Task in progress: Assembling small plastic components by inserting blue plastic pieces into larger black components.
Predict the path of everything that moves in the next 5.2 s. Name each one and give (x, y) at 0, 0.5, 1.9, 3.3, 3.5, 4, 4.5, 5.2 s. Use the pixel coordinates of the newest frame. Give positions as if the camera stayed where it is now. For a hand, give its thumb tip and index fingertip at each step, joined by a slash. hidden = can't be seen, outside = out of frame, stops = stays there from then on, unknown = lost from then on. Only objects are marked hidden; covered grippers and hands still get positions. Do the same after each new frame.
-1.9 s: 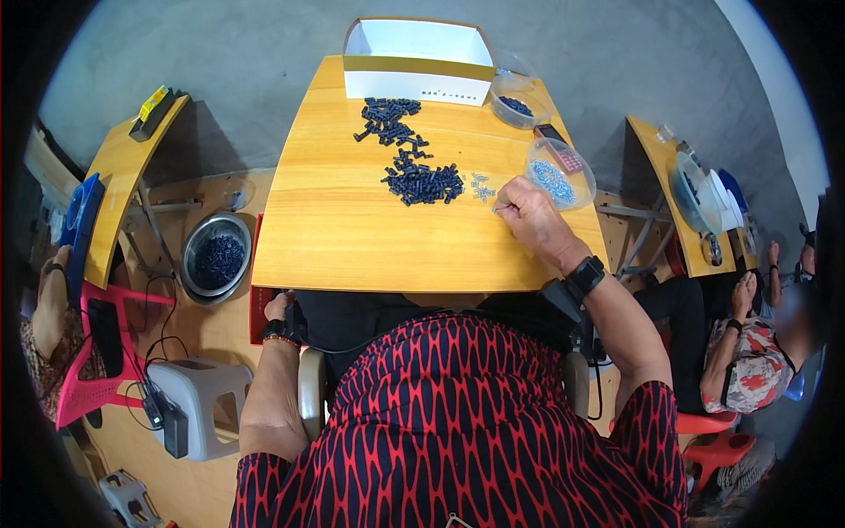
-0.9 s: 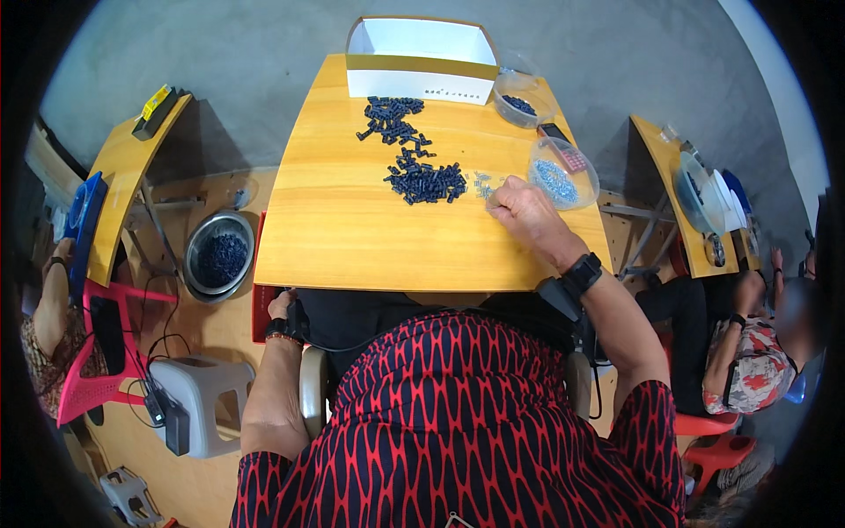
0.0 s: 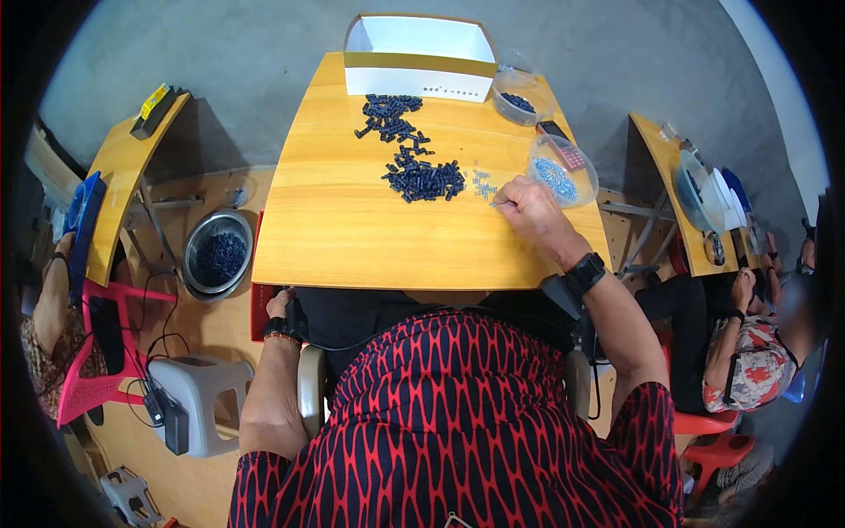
right hand: (506, 202)/(500, 198) (507, 195)/(506, 196) (501, 189)/(495, 185) (501, 174)/(496, 165) (494, 176)/(487, 166) (495, 171)/(491, 166) (485, 175)/(487, 174) (488, 176)/(488, 175)

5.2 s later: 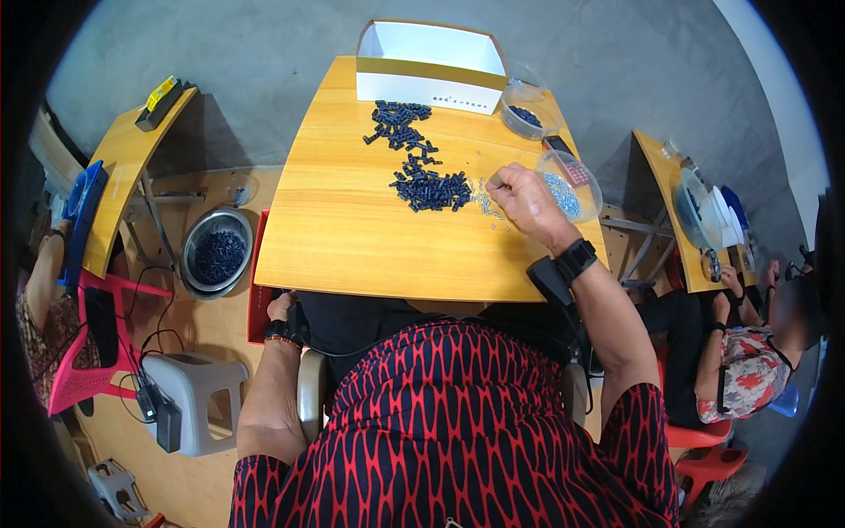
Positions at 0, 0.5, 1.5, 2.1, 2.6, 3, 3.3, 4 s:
bunch of small light-blue plastic pieces: hidden (485, 196) hidden hidden hidden hidden (494, 212) hidden
left hand: (292, 290)/(297, 293) (292, 292)/(297, 297) (285, 284)/(286, 283) (193, 239)/(189, 236) (376, 222)/(373, 217) (377, 208)/(368, 205) (378, 203)/(370, 200) (363, 194)/(363, 189)
right hand: (495, 189)/(495, 187) (493, 196)/(491, 192) (490, 144)/(489, 148) (536, 223)/(535, 214) (519, 218)/(514, 213) (507, 237)/(502, 231) (507, 215)/(500, 209) (519, 216)/(516, 209)

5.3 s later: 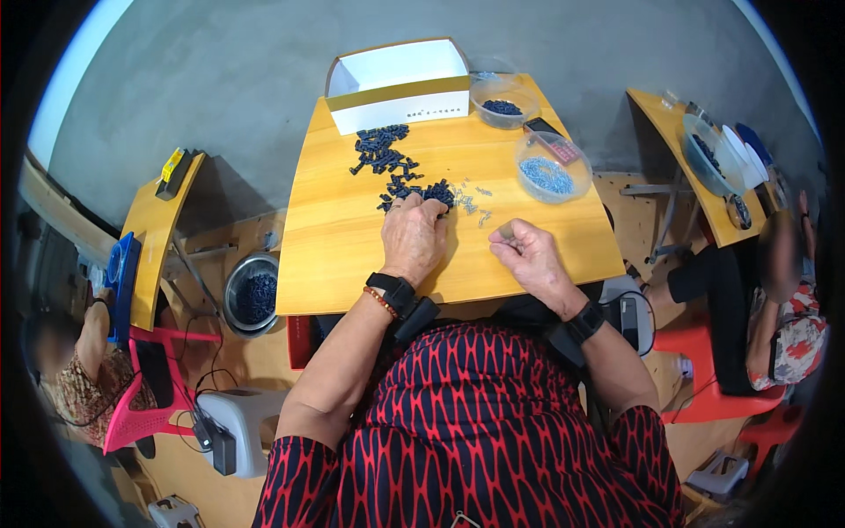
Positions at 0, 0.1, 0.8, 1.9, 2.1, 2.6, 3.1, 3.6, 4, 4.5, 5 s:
handful of black plastic components: (417, 199) (419, 199) (419, 203) (405, 249) (414, 252) (413, 252) (412, 252) (420, 254) (422, 263) (421, 258) (417, 257)
left hand: (438, 219)/(440, 212) (439, 219)/(440, 214) (439, 226)/(440, 221) (394, 247)/(398, 249) (400, 249)/(405, 251) (399, 248)/(405, 248) (397, 249)/(406, 251) (409, 250)/(411, 257) (418, 254)/(416, 261) (407, 253)/(411, 260) (407, 253)/(412, 258)
right hand: (494, 247)/(497, 244) (495, 246)/(498, 244) (496, 246)/(500, 245) (424, 243)/(420, 230) (427, 247)/(426, 234) (433, 249)/(429, 237) (438, 247)/(433, 229) (437, 252)/(434, 241) (443, 260)/(434, 254) (434, 259)/(435, 255) (429, 261)/(423, 256)

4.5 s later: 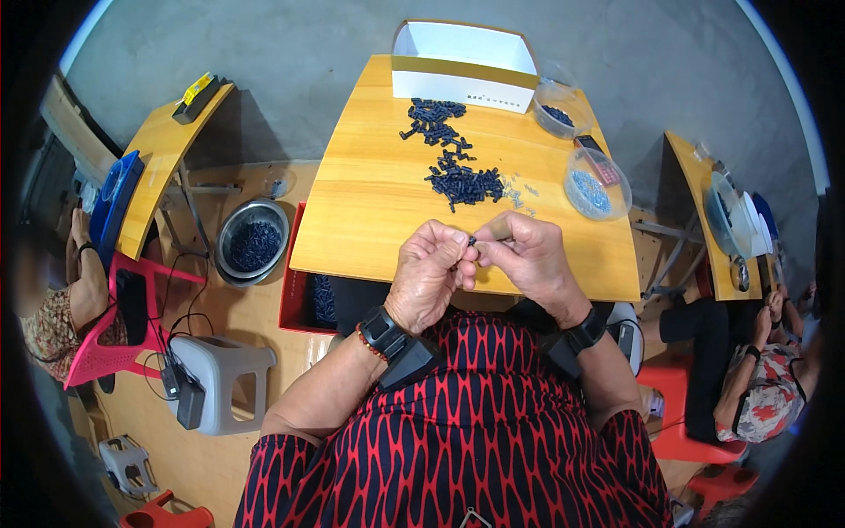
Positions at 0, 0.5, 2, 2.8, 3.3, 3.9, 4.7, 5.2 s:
bunch of small light-blue plastic pieces: (479, 242) hidden (474, 225) (475, 228) (474, 232) (478, 237) hidden hidden
handful of black plastic components: (471, 240) (463, 238) (465, 229) (469, 232) (469, 235) (468, 237) (474, 249) (477, 257)
left hand: (456, 232)/(457, 240) (452, 231)/(455, 238) (459, 234)/(460, 229) (464, 236)/(467, 236) (464, 239)/(468, 238) (463, 239)/(469, 241) (465, 244)/(471, 252) (468, 249)/(471, 261)
right hand: (480, 244)/(481, 240) (473, 246)/(468, 239) (482, 225)/(477, 219) (478, 227)/(475, 221) (476, 232)/(475, 228) (476, 244)/(474, 233) (468, 262)/(468, 242) (469, 267)/(467, 250)

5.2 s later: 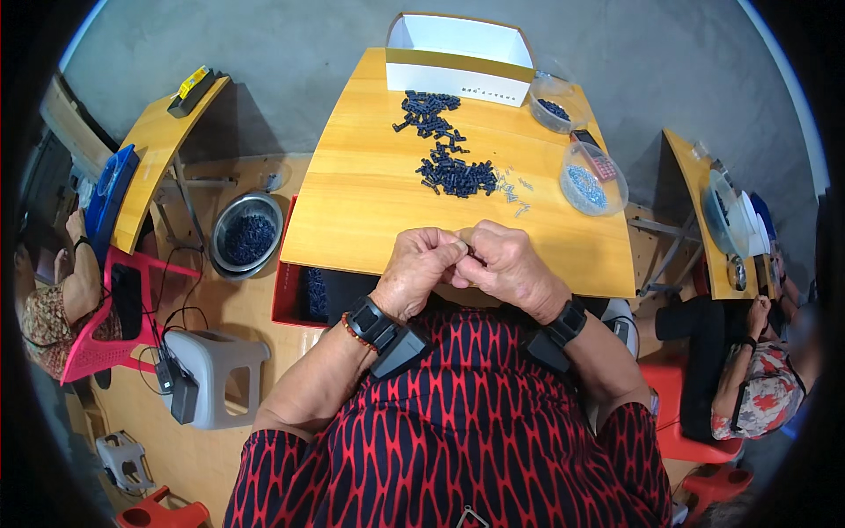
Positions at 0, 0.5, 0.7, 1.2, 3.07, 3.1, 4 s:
handful of black plastic components: (470, 251) (472, 243) (469, 240) (463, 231) hidden hidden hidden
left hand: (461, 243)/(464, 255) (461, 239)/(463, 249) (459, 239)/(463, 249) (455, 233)/(460, 240) (255, 229)/(257, 233) (260, 239)/(263, 245) (245, 232)/(248, 233)
right hand: (462, 261)/(460, 244) (461, 255)/(460, 236) (464, 253)/(463, 230) (463, 249)/(465, 225) (499, 232)/(483, 224) (496, 235)/(480, 225) (507, 247)/(475, 213)

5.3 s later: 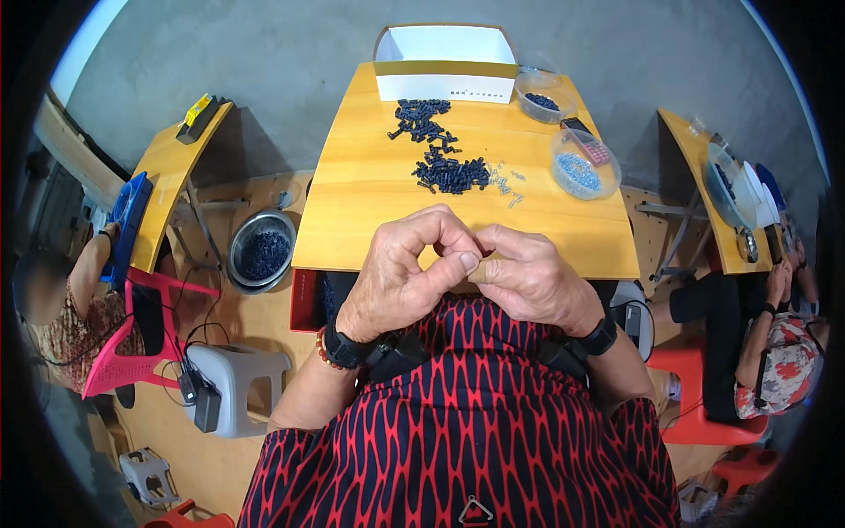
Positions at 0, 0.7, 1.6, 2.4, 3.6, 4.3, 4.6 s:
left hand: (469, 260)/(467, 258) (485, 281)/(475, 267) (473, 270)/(459, 265) (471, 267)/(472, 245) (467, 288)/(463, 259) (467, 314)/(482, 276) (451, 291)/(467, 252)
right hand: (477, 278)/(460, 270) (483, 283)/(460, 263) (482, 278)/(467, 262) (489, 308)/(456, 266) (499, 286)/(473, 268) (493, 285)/(463, 277) (483, 313)/(439, 272)

